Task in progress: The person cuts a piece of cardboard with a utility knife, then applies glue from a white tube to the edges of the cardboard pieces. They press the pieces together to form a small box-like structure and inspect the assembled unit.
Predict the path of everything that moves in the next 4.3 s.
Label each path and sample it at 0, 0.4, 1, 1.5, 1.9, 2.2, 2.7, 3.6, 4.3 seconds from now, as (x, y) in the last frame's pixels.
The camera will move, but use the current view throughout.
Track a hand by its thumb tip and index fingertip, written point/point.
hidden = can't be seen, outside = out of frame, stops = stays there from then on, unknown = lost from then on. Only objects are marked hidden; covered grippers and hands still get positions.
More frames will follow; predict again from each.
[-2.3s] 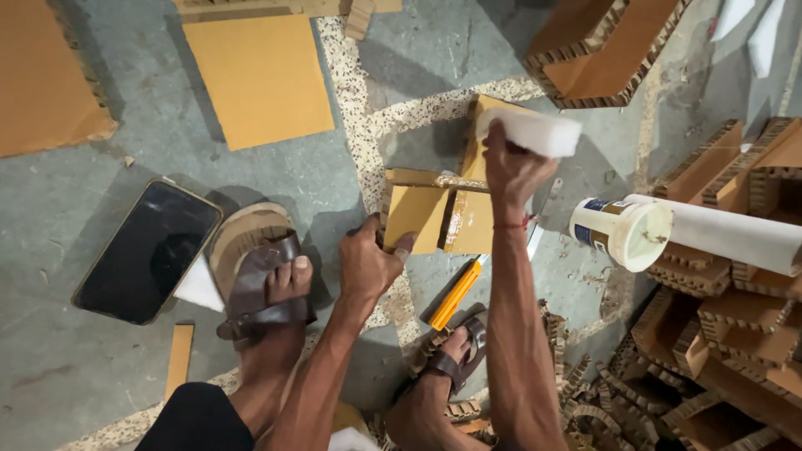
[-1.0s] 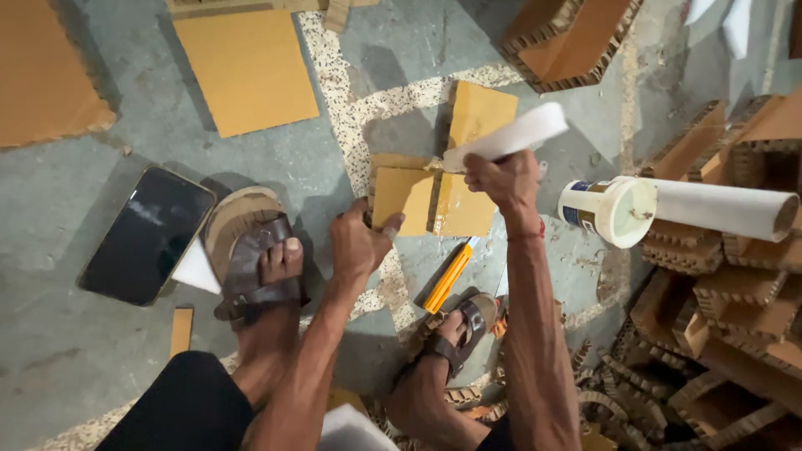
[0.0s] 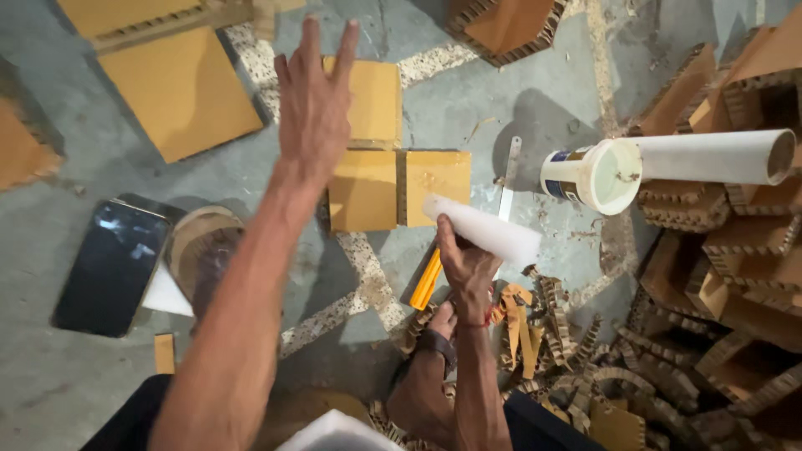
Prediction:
three-panel honeycomb cardboard corner piece: (382, 165) (392, 151) (390, 148) (386, 148) (387, 150) (388, 153) (386, 150) (388, 152) (385, 162)
white foam glue spreader: (482, 229) (468, 226) (459, 192) (458, 128) (453, 161) (468, 205) (459, 142) (460, 217) (607, 243)
left hand: (338, 85)/(350, 38) (383, 232)/(392, 212) (378, 224)/(387, 210) (377, 223)/(386, 208) (374, 223)/(386, 211) (378, 226)/(386, 214) (373, 228)/(384, 212) (376, 222)/(385, 210) (369, 231)/(381, 219)
right hand: (442, 217)/(452, 215) (434, 219)/(442, 222) (430, 185)/(433, 179) (429, 134)/(433, 137) (427, 179)/(432, 172) (442, 214)/(445, 210) (431, 161)/(436, 163) (431, 233)/(433, 223) (583, 250)/(574, 237)

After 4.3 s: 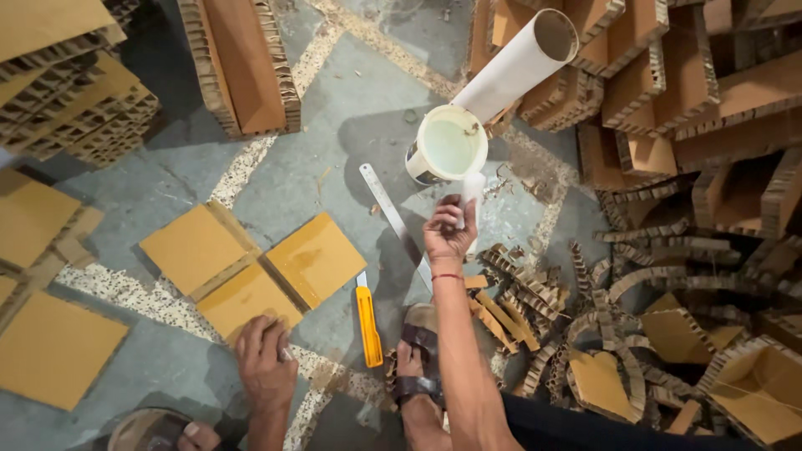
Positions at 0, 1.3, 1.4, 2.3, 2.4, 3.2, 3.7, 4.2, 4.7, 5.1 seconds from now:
three-panel honeycomb cardboard corner piece: (251, 273) (206, 284) (204, 284) (213, 286) (211, 285) (228, 306) (232, 306) (235, 309) (247, 294) (264, 297)
white foam glue spreader: (471, 194) (462, 211) stops
left hand: (282, 338)/(281, 322) (272, 338)/(272, 318) (275, 343)/(272, 319) (190, 238)/(158, 226) (194, 241)/(167, 231) (233, 300)/(248, 250) (241, 298)/(253, 251) (257, 291)/(258, 252) (269, 266)/(254, 244) (265, 268)/(248, 248)
right hand: (477, 200)/(462, 196) (281, 290)/(286, 261) (279, 290)/(286, 264) (279, 291)/(285, 263) (278, 293)/(285, 264) (276, 291)/(284, 266) (276, 291)/(282, 268) (263, 298)/(280, 269) (270, 306)/(280, 261) (282, 311)/(300, 273)

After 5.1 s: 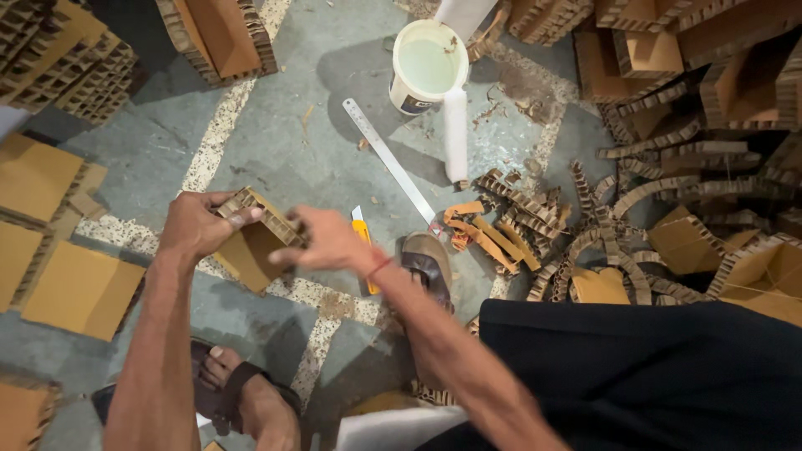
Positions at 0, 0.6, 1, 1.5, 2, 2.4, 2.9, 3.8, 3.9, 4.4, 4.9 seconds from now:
three-panel honeycomb cardboard corner piece: (258, 238) (256, 241) (249, 243) (252, 247) (241, 248) (211, 248) (211, 248) (244, 238) (252, 241) (256, 242) (260, 243)
thin red rubber band: (435, 229) (397, 223) (366, 218) (321, 211) (273, 241) (262, 259) (224, 258) (251, 216) (257, 220) hidden hidden
left hand: (258, 215)/(241, 199) (257, 218)/(240, 200) (260, 214)/(243, 197) (261, 214)/(244, 197) (239, 205)/(211, 169) (262, 263)/(268, 250) (174, 280)/(160, 224) (259, 213)/(153, 179) (260, 216)/(159, 182) (265, 216)/(173, 175) (265, 216)/(181, 177)
right hand: (282, 252)/(295, 217) (439, 223)/(442, 220) (433, 232)/(436, 220) (334, 208)/(339, 209) (295, 233)/(298, 234) (299, 235)/(299, 237) (274, 231)/(239, 169) (275, 233)/(270, 206) (279, 236)/(269, 202) (301, 264)/(294, 224) (295, 264)/(297, 224)

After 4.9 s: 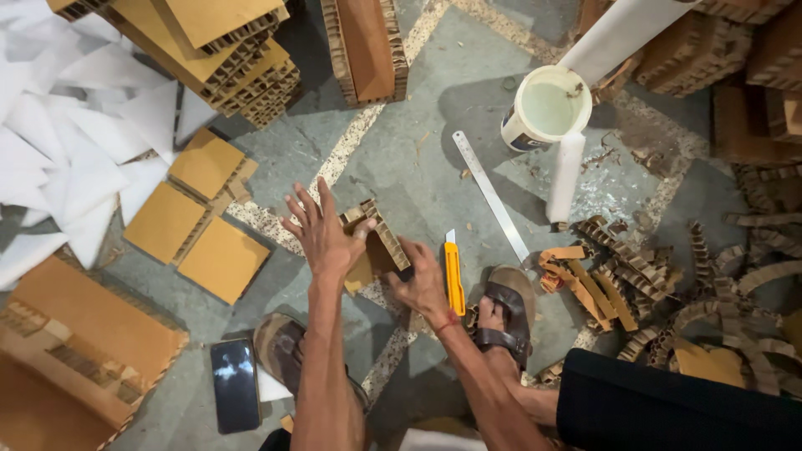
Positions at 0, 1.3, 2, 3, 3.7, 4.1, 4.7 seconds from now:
three-panel honeycomb cardboard corner piece: (373, 248) (378, 223) (463, 271) (428, 289) (411, 280) (406, 278) (400, 279)
left hand: (373, 224)/(317, 179) (378, 271)/(366, 254) (396, 304)/(393, 284) (381, 315)/(379, 298) (381, 317)/(375, 294) stops
right hand: (390, 273)/(399, 236) (446, 224)/(443, 195) (442, 300)/(441, 251) (421, 340)/(429, 206) (407, 329)/(426, 202) (404, 332)/(434, 203) (395, 334)/(427, 208)

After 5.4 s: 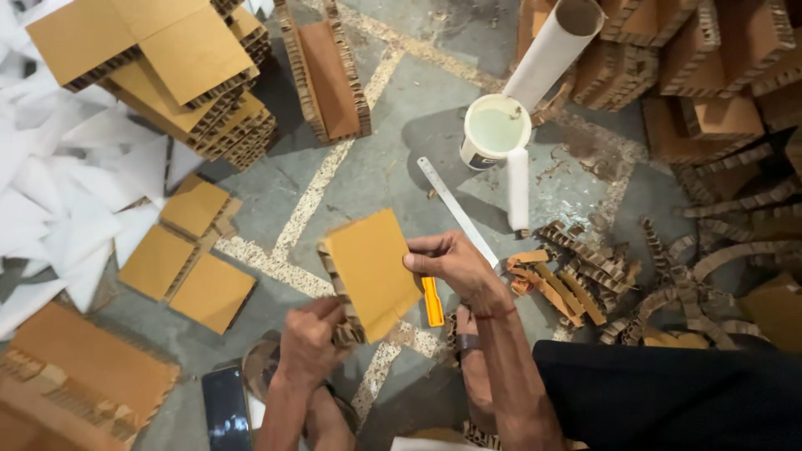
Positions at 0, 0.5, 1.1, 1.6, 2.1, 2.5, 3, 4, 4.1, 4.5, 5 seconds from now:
three-panel honeycomb cardboard corner piece: (371, 273) (388, 282) (356, 268) (350, 268) (356, 269) (356, 265) (357, 267) (352, 271) (355, 269) (343, 263) (348, 269)
left hand: (356, 331)/(349, 312) (372, 340)/(366, 319) (354, 330)/(342, 307) (344, 331)/(334, 311) (355, 333)/(341, 306) (351, 332)/(341, 304) (353, 331)/(343, 300) (348, 332)/(336, 308) (349, 334)/(339, 305) (351, 325)/(336, 298) (355, 330)/(341, 307)
right hand: (407, 264)/(396, 253) (412, 215)/(406, 237) (401, 291)/(379, 242) (405, 287)/(384, 244) (381, 307)/(370, 240) (372, 314)/(389, 221) (376, 314)/(394, 218) (374, 315)/(393, 219) (379, 309)/(397, 217) (393, 290)/(398, 219) (391, 295)/(396, 219)

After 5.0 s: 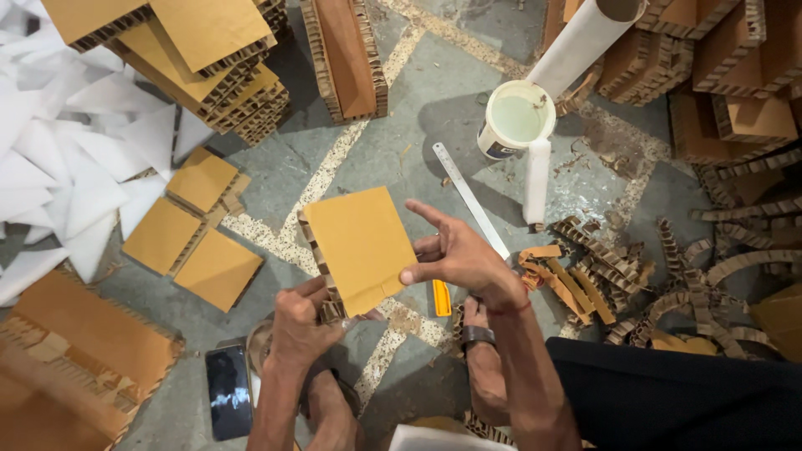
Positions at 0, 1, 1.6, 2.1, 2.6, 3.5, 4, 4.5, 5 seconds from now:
three-panel honeycomb cardboard corner piece: (357, 251) (337, 234) (364, 237) (332, 229) (374, 218) (377, 264) (370, 262) (374, 259) (379, 262)
thin red rubber band: (365, 244) (329, 220) (365, 231) (337, 225) hidden hidden hidden hidden hidden
left hand: (362, 313)/(349, 289) (363, 288)/(350, 279) (374, 301)/(363, 274) (318, 234)/(331, 236) (336, 228)/(374, 237) (354, 266)/(356, 238) (352, 269)/(351, 242) (353, 274)/(360, 241) (360, 262)/(358, 227)
right hand: (403, 281)/(409, 200) (413, 241)/(437, 180) (395, 267)/(430, 191) (398, 293)/(415, 198) (407, 239)/(406, 233) (402, 244)/(415, 227) (389, 241)/(386, 242) (400, 237)/(400, 237) (402, 266)/(408, 250)

